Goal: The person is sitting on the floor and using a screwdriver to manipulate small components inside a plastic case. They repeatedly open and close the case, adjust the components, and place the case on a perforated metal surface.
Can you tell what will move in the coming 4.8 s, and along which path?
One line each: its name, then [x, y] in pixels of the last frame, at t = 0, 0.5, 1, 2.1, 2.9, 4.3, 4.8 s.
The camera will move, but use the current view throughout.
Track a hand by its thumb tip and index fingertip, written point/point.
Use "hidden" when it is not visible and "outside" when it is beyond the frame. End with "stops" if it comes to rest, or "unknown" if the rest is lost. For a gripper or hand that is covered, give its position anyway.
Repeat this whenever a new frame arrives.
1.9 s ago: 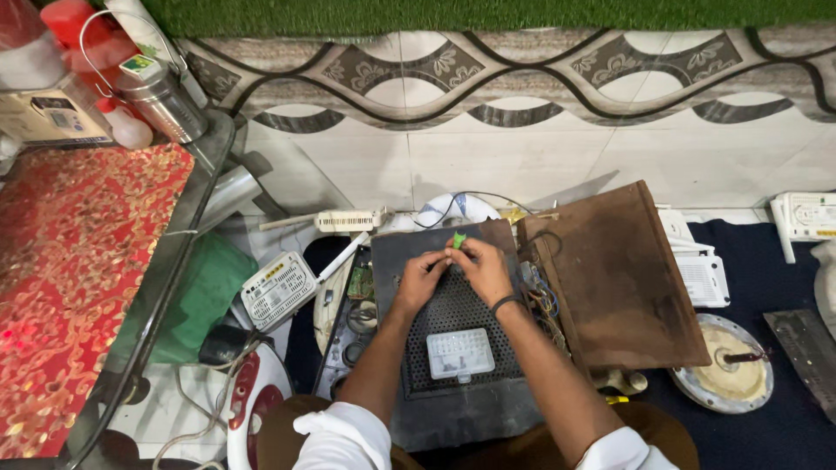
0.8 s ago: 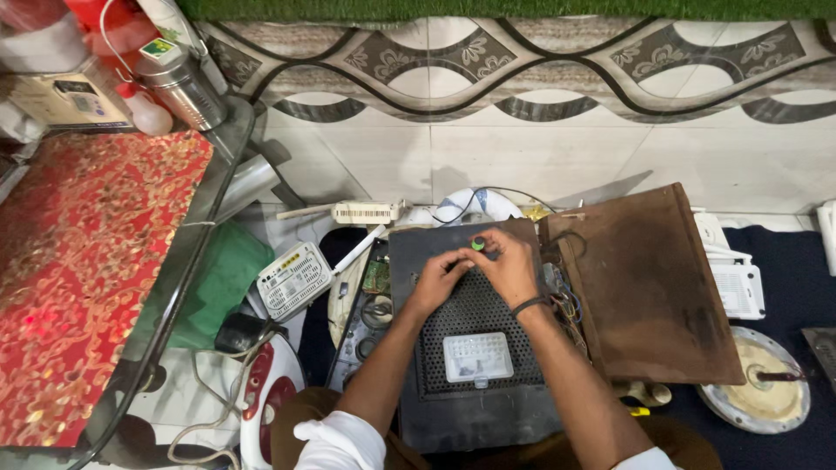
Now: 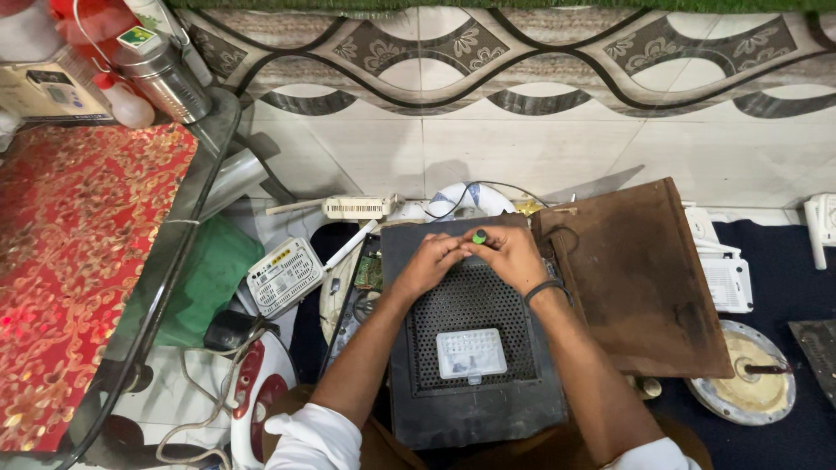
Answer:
right hand: [468, 247]/[467, 240] [466, 221]/[456, 231] [449, 226]/[469, 251] [471, 213]/[462, 225] [457, 237]/[455, 236] [465, 246]/[462, 224] [475, 244]/[463, 217]

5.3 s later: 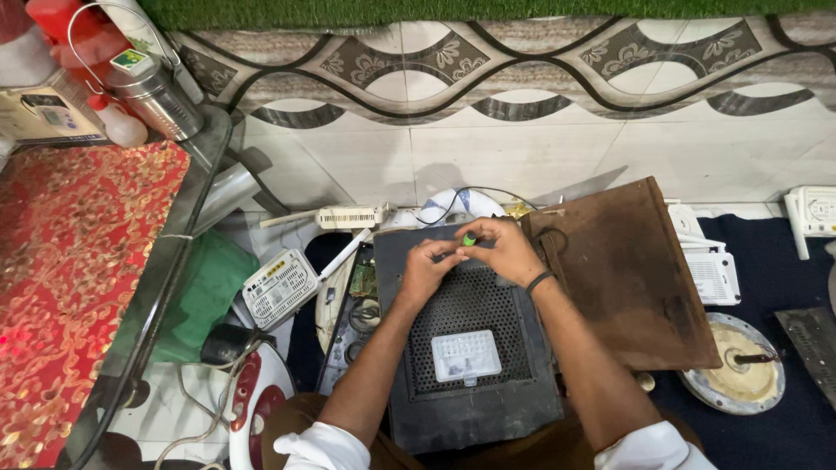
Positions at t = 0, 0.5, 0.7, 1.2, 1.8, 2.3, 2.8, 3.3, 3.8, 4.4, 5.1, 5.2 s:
green-handled screwdriver: [468, 242] [468, 239] [469, 237] [467, 238] [470, 242] [466, 238] [461, 243] [476, 247] [485, 246] [522, 254] [542, 273] [545, 274]
clear plastic bit case: [465, 355] [465, 355] [465, 355] [465, 355] [465, 355] [465, 355] [465, 355] [465, 355] [465, 355] [469, 349] [468, 328] [466, 330]
left hand: [463, 255]/[460, 242] [459, 254]/[460, 242] [460, 253]/[459, 241] [457, 253]/[458, 236] [464, 258]/[458, 243] [461, 254]/[460, 240] [463, 261]/[458, 245] [446, 263]/[457, 255] [447, 276]/[449, 256] [456, 396]/[472, 331] [450, 309]/[446, 301] [448, 303]/[442, 296]
right hand: [461, 252]/[458, 234] [461, 252]/[451, 221] [458, 243]/[466, 226] [467, 244]/[456, 224] [461, 243]/[471, 230] [464, 242]/[464, 213] [460, 250]/[460, 215] [467, 249]/[467, 229] [481, 246]/[479, 227] [532, 246]/[530, 235] [573, 263]/[567, 251] [578, 265]/[569, 252]

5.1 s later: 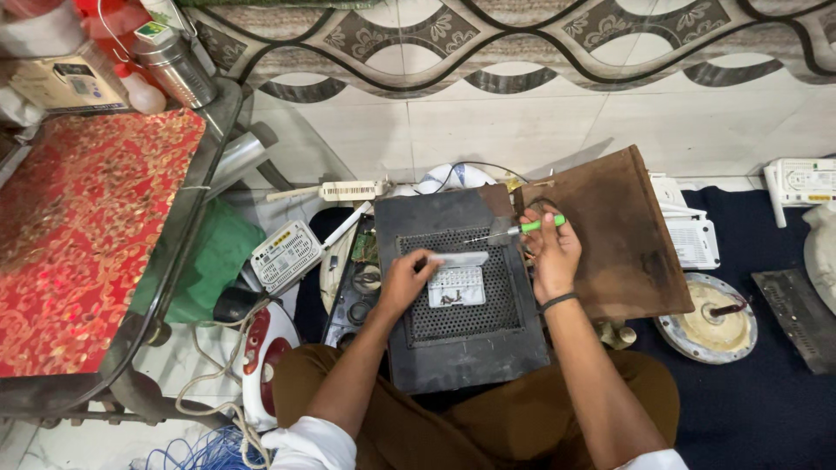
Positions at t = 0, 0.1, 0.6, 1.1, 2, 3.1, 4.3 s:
green-handled screwdriver: [521, 228] [524, 229] [502, 250] [496, 254] [511, 248] [551, 236] [538, 218]
left hand: [439, 264]/[436, 258] [437, 258]/[432, 253] [428, 252]/[410, 230] [447, 292]/[443, 267] [449, 293]/[444, 264] [474, 276]/[478, 253] [483, 207]/[472, 192]
right hand: [549, 217]/[544, 208] [552, 218]/[546, 210] [514, 239]/[508, 234] [501, 245]/[500, 237] [530, 231]/[525, 221] [576, 216]/[571, 210] [554, 207]/[552, 203]

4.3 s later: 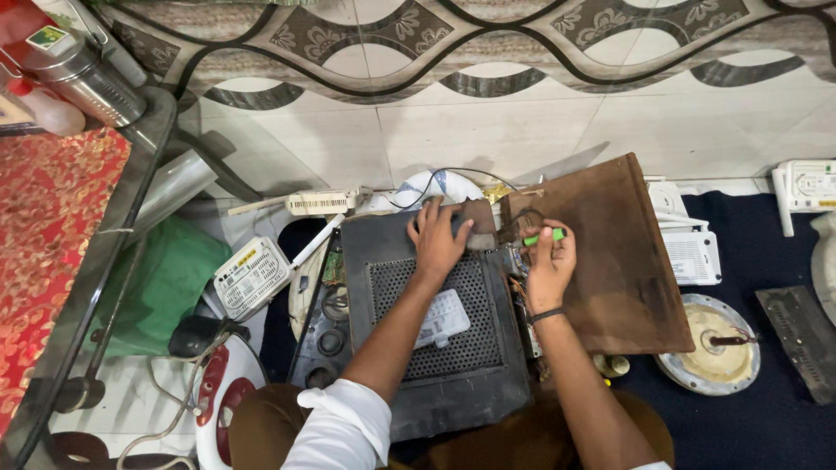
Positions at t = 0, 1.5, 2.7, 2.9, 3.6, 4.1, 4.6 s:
green-handled screwdriver: [530, 240] [511, 226] [498, 210] [497, 211] [490, 220] [490, 221] [488, 227]
left hand: [469, 225]/[456, 208] [462, 247]/[473, 224] [465, 249]/[480, 240] [466, 247]/[480, 240] [461, 250]/[480, 239] [476, 245]/[478, 225] [480, 237]/[483, 226]
right hand: [547, 229]/[545, 223] [511, 219]/[513, 211] [490, 213]/[494, 195] [492, 214]/[490, 194] [480, 224]/[489, 204] [480, 225]/[483, 211] [490, 209]/[481, 195]

